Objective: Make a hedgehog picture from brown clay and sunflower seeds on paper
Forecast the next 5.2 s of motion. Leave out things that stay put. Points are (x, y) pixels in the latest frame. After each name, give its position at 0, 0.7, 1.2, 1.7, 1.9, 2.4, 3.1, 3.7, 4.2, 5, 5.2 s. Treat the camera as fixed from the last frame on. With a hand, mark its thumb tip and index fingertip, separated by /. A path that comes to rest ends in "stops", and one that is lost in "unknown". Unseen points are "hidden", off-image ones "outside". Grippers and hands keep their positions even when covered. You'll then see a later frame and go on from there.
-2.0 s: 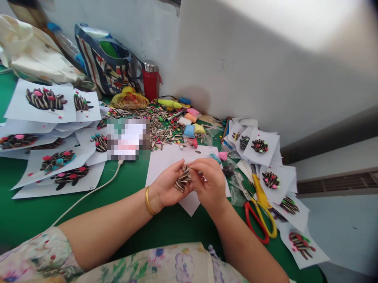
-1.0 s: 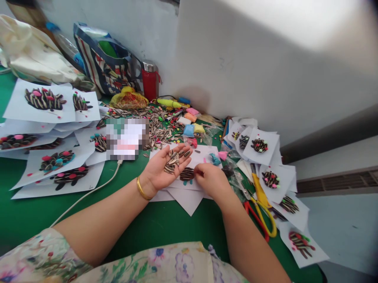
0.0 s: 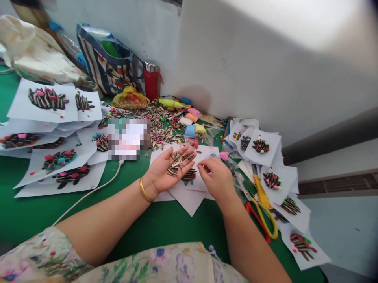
handful of striped sunflower seeds: (178, 163) (180, 171) (180, 181) (181, 178) (181, 179) (180, 182) (180, 166) (177, 161) (178, 162) (180, 165) (180, 167)
single striped sunflower seed: hidden hidden hidden hidden hidden hidden (200, 162) (195, 175) (193, 174) hidden hidden
left hand: (174, 148)/(187, 146) (181, 154)/(195, 154) (187, 160)/(192, 163) (187, 160)/(200, 158) (187, 160)/(198, 157) (188, 161)/(199, 161) (178, 152)/(192, 150) (173, 148)/(186, 146) (173, 148)/(187, 146) (176, 151)/(190, 150) (179, 153)/(192, 154)
right hand: (200, 166)/(197, 167) (193, 168)/(188, 164) (184, 175)/(179, 174) (190, 171)/(185, 169) (188, 172)/(183, 169) (184, 175)/(181, 175) (205, 164)/(201, 164) (200, 176)/(196, 177) (197, 176)/(194, 178) (188, 175)/(185, 174) (178, 179)/(173, 175)

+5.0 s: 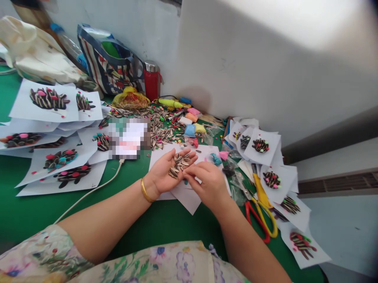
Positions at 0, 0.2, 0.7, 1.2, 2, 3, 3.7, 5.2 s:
handful of striped sunflower seeds: (180, 164) (180, 166) (181, 169) (183, 173) (183, 171) (176, 162) (177, 162) (184, 170)
single striped sunflower seed: hidden hidden (189, 165) (193, 166) (194, 162) (193, 174) (193, 174) hidden
left hand: (176, 150)/(190, 149) (179, 153)/(192, 153) (182, 155)/(194, 155) (190, 163)/(194, 159) (188, 159)/(191, 157) (176, 150)/(181, 149) (176, 150)/(181, 149) (185, 158)/(194, 156)
right hand: (188, 174)/(185, 173) (178, 178)/(173, 174) (191, 172)/(189, 175) (196, 169)/(195, 173) (200, 165)/(196, 165) (198, 176)/(194, 178) (197, 175)/(194, 177) (199, 166)/(195, 167)

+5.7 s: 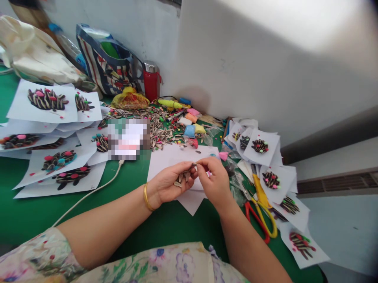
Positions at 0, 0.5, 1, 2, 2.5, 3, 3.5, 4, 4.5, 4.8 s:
handful of striped sunflower seeds: (182, 178) (179, 173) (173, 167) stops
single striped sunflower seed: (194, 164) (197, 163) (199, 172) (197, 172) stops
left hand: (191, 165)/(194, 164) (186, 158)/(187, 161) (178, 153)/(179, 154) stops
right hand: (200, 166)/(196, 166) (203, 167)/(199, 167) (205, 174)/(201, 175) (201, 174)/(197, 175) (201, 175)/(197, 176) (200, 175)/(197, 175) (200, 173)/(194, 171) (200, 173)/(194, 171) (198, 173)/(197, 174) (200, 175)/(197, 175)

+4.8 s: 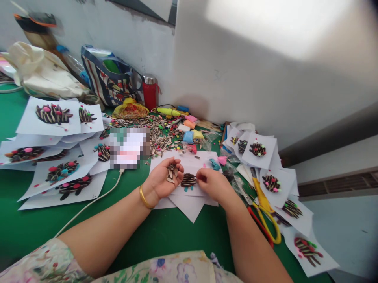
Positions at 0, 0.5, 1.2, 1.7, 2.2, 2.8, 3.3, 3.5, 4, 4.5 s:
handful of striped sunflower seeds: (172, 174) (173, 173) (172, 172) (168, 166) hidden hidden hidden hidden hidden hidden
left hand: (176, 159)/(177, 161) (176, 159)/(176, 161) (175, 159)/(176, 160) (170, 155)/(173, 159) (175, 122)/(174, 127) (170, 126)/(172, 131) (176, 146)/(176, 148) (177, 152)/(175, 156) (175, 165)/(177, 163) (178, 168)/(181, 168)
right hand: (200, 181)/(197, 181) (200, 181)/(196, 181) (201, 177)/(199, 179) (203, 173)/(200, 176) (202, 173)/(200, 175) (202, 172)/(199, 174) (201, 171)/(198, 172) (202, 170)/(198, 171) (205, 170)/(199, 166) (201, 171)/(195, 171)

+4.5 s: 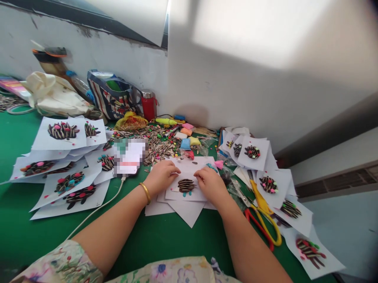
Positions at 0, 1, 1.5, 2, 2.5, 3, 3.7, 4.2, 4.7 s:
blank white paper sheet: (190, 210) (190, 210) (190, 210) (190, 210) (190, 210) (190, 210) (188, 213) (190, 211) (192, 198)
left hand: (177, 174)/(180, 174) (179, 178)/(181, 179) (183, 189)/(183, 178) (182, 192)/(183, 178) (180, 176)/(181, 173) (174, 173)/(176, 169) (175, 175)/(174, 173) (178, 176)/(178, 176) (173, 171)/(171, 174)
right hand: (199, 176)/(193, 176) (198, 177)/(192, 175) (191, 189)/(195, 182) (191, 189)/(194, 182) (200, 176)/(197, 177) (204, 176)/(199, 173) (200, 177)/(201, 178) (197, 174)/(194, 176) (223, 165)/(220, 164)

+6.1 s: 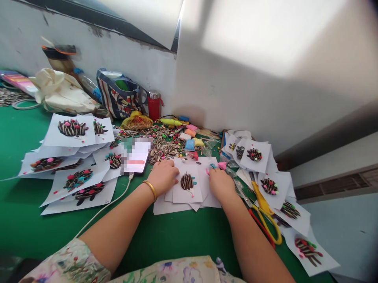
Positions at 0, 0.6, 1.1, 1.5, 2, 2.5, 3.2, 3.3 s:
pink plastic clay tool: (207, 172) (207, 172) (210, 172) (212, 171) (210, 176) (217, 181) (211, 187) (211, 187)
right hand: (212, 177)/(211, 176) (217, 184)/(212, 175) (219, 182)/(214, 177) (221, 179)/(221, 180) (210, 189)/(203, 179) (209, 189)/(204, 187) (205, 195)/(201, 195) (205, 195)/(200, 195)

